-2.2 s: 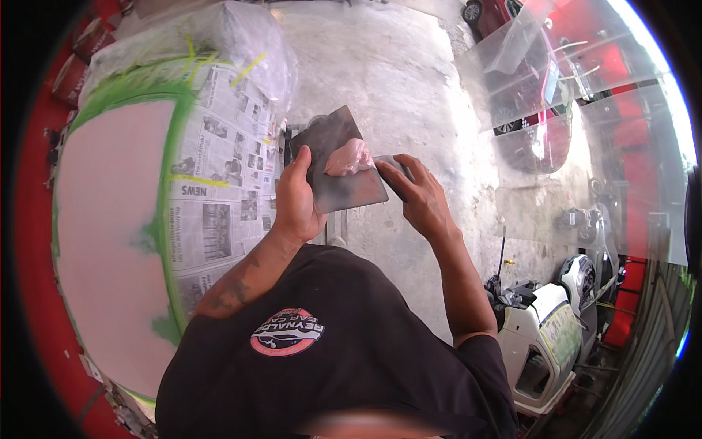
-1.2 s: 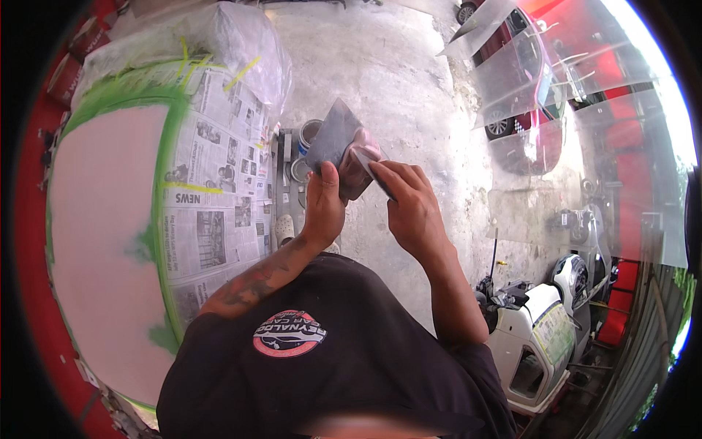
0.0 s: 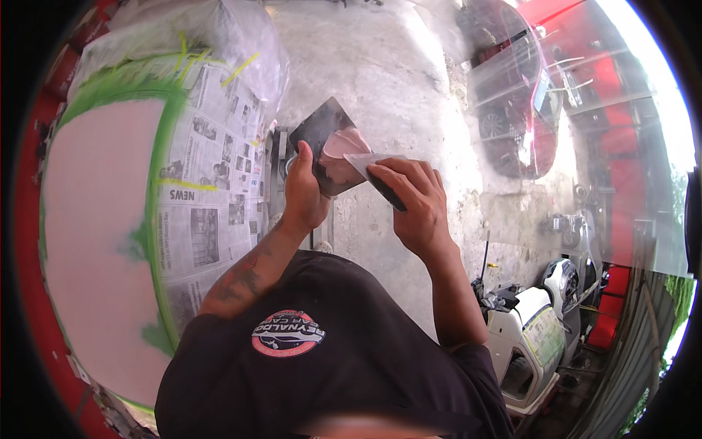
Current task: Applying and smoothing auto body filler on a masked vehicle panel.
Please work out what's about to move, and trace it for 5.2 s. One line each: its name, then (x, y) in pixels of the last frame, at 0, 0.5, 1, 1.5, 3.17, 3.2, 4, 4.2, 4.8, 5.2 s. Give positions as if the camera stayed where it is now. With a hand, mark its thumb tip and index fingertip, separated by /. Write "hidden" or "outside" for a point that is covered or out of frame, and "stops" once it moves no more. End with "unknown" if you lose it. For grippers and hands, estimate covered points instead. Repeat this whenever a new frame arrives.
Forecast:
metal filler mixing plate: (332, 146) (334, 154) (341, 142) (342, 159) (338, 146) (336, 145) (320, 151) (322, 148) (297, 131) (268, 163)
metal filler spreader with black grip: (374, 178) (413, 166) (368, 180) (383, 183) (367, 172) (373, 166) (386, 169) (382, 157) (359, 186) (352, 150)
left hand: (302, 142)/(343, 138) (298, 139)/(335, 141) (323, 136)/(330, 168) (309, 140)/(340, 139) (321, 159)/(347, 144) (321, 157)/(347, 143) (290, 137)/(321, 142) (293, 132)/(313, 155) (263, 121)/(292, 114) (234, 164)/(262, 150)
right hand: (398, 197)/(372, 169) (400, 191)/(400, 170) (381, 204)/(348, 186) (390, 203)/(376, 170) (398, 188)/(375, 155) (400, 186)/(378, 153) (379, 193)/(375, 175) (398, 179)/(381, 152) (362, 202)/(343, 179) (348, 173)/(335, 148)

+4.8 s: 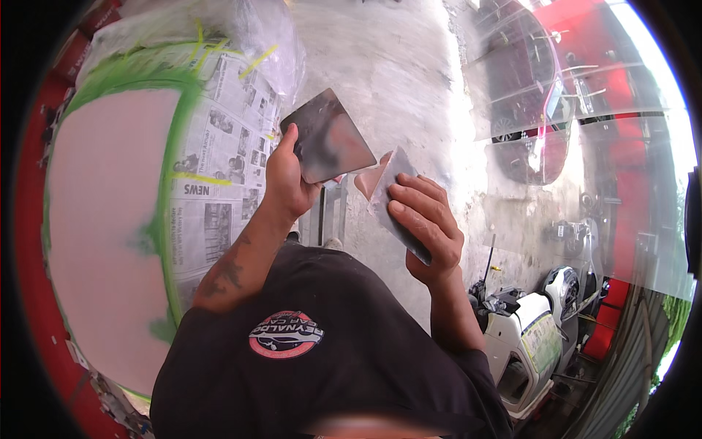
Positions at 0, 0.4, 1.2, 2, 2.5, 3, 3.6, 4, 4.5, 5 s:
metal filler mixing plate: (328, 137) (301, 171) (265, 259) (227, 319) (218, 324) (222, 340) (206, 340) (194, 345) (218, 364) (362, 388)
metal filler spreader with black grip: (397, 204) (386, 164) (367, 305) (275, 335) (271, 335) (257, 307) (245, 345) (240, 410) (200, 278) (215, 318)
left hand: (294, 126)/(323, 120) (266, 171)/(294, 157) (235, 283)/(244, 251) (229, 341)/(231, 303) (209, 338)/(218, 310) (198, 355)/(202, 327) (206, 353)/(231, 339) (188, 358)/(185, 341) (214, 379)/(207, 363) (364, 377)/(365, 400)
right hand: (396, 218)/(385, 200) (381, 186)/(370, 161) (366, 306)/(344, 331) (300, 323)/(262, 334) (293, 338)/(269, 347) (281, 302)/(240, 318) (261, 342)/(244, 356) (255, 395)/(234, 423) (205, 282)/(189, 268) (212, 313)/(200, 325)

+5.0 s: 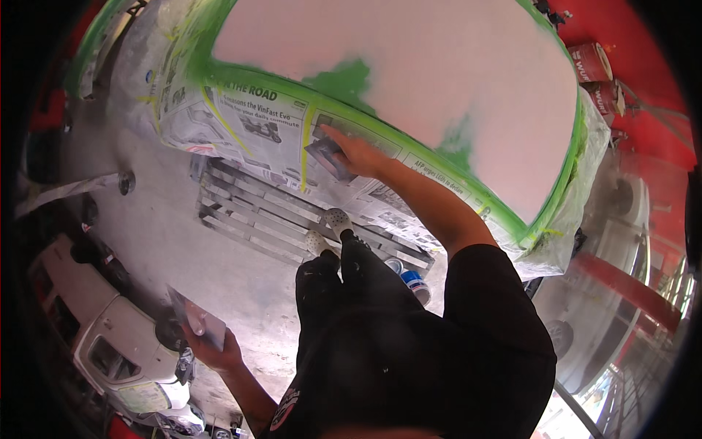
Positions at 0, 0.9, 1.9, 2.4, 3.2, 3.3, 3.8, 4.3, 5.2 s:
metal filler mixing plate: (197, 318) (255, 323) (364, 142) (337, 194) (338, 274) (337, 275) (337, 280) (321, 285) (319, 291)
metal filler spreader with black grip: (330, 157) (360, 173) (409, 117) (435, 121) (454, 134) (458, 132) (448, 136) (471, 110) (422, 79)
left hand: (213, 325)/(182, 318) (268, 325)/(246, 328) (360, 159)/(362, 152) (300, 247)/(287, 212) (312, 308)/(297, 277) (312, 311)/(297, 281) (315, 316)/(300, 285) (313, 321)/(302, 304) (318, 323)/(308, 304)
right hand: (337, 156)/(330, 128) (366, 169)/(347, 159) (429, 125)/(410, 142) (457, 132)/(449, 143) (476, 142)/(468, 157) (480, 144)/(470, 156) (472, 142)/(463, 156) (490, 112)/(480, 128) (443, 77)/(432, 99)

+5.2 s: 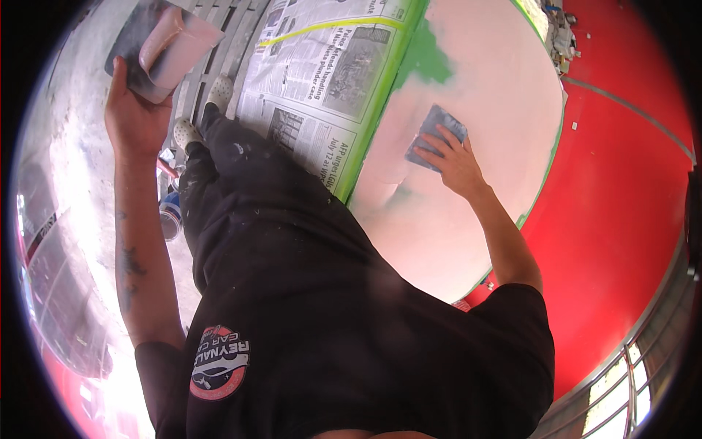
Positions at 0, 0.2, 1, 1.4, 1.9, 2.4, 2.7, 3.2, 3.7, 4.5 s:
metal filler mixing plate: (162, 50) (160, 53) (184, 61) (174, 63) (247, 44) (333, 45) (352, 43) (219, 37) (125, 129) (107, 131)
metal filler spreader with black grip: (437, 138) (415, 106) (426, 72) (452, 87) (433, 51) (449, 54) (420, 64) (445, 65) (461, 43) (445, 67)
left hand: (117, 62)/(143, 43) (116, 67)/(142, 47) (142, 67)/(170, 53) (133, 70)/(162, 55) (204, 30)/(238, 28) (303, 20)/(323, 37) (331, 22)/(346, 39) (180, 32)/(213, 25) (96, 141)/(109, 125) (81, 143)/(92, 129)
right hand: (443, 159)/(417, 151) (430, 127)/(400, 121) (440, 93)/(410, 85) (463, 104)/(435, 94) (450, 72)/(420, 62) (462, 80)/(429, 55) (429, 95)/(397, 84) (458, 88)/(430, 76) (472, 61)/(447, 48) (459, 88)/(431, 76)

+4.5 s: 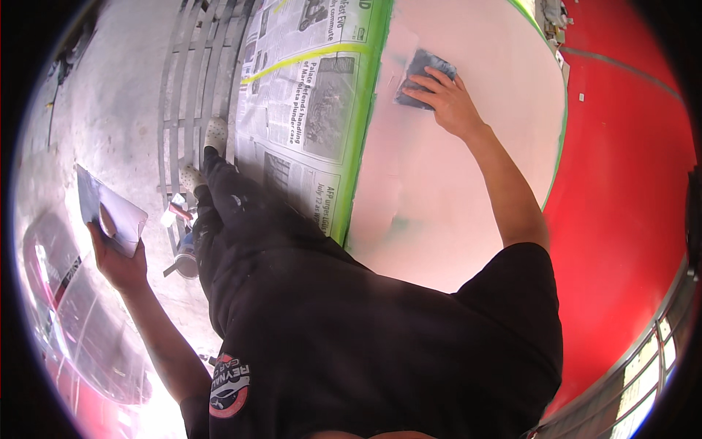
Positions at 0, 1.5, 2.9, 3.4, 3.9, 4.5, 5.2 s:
metal filler mixing plate: (111, 212) (264, 169) (318, 153) (205, 127) (173, 97) (132, 119) (118, 122)
metal filler spreader with black grip: (426, 80) (376, 240) (384, 222) (440, 74) (447, 70) (424, 156) (389, 266)
left hand: (91, 230)/(97, 211) (225, 151)/(260, 145) (289, 152)/(312, 149) (156, 136)/(191, 106) (122, 105)/(159, 77) (91, 132)/(120, 106) (82, 132)/(112, 105)
right hand: (445, 100)/(413, 93) (375, 264)/(362, 255) (392, 237)/(369, 218) (455, 88)/(441, 73) (464, 85)/(451, 68) (426, 174)/(414, 150) (384, 282)/(381, 263)

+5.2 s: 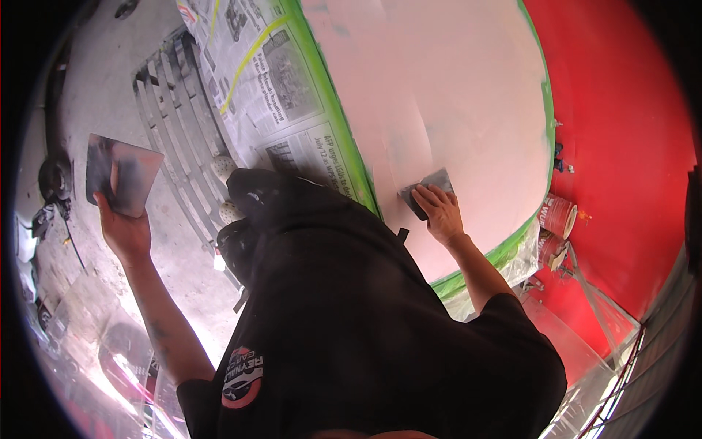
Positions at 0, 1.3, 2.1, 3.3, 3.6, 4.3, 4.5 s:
metal filler mixing plate: (122, 176) (129, 177) (133, 215) (130, 218) (128, 220) (120, 210) (120, 204)
metal filler spreader with black grip: (427, 192) outside outside (351, 45) (362, 71) (391, 151) (396, 171)
left hand: (94, 194)/(112, 167) (106, 192)/(121, 175) (113, 232)/(125, 214) (110, 235)/(122, 217) (108, 236)/(120, 217) (99, 226)/(114, 202) (99, 220)/(116, 197)
right hand: (430, 211)/(417, 192) outside outside (366, 57)/(339, 45) (375, 85)/(350, 71) (399, 170)/(378, 152) (403, 191)/(383, 172)

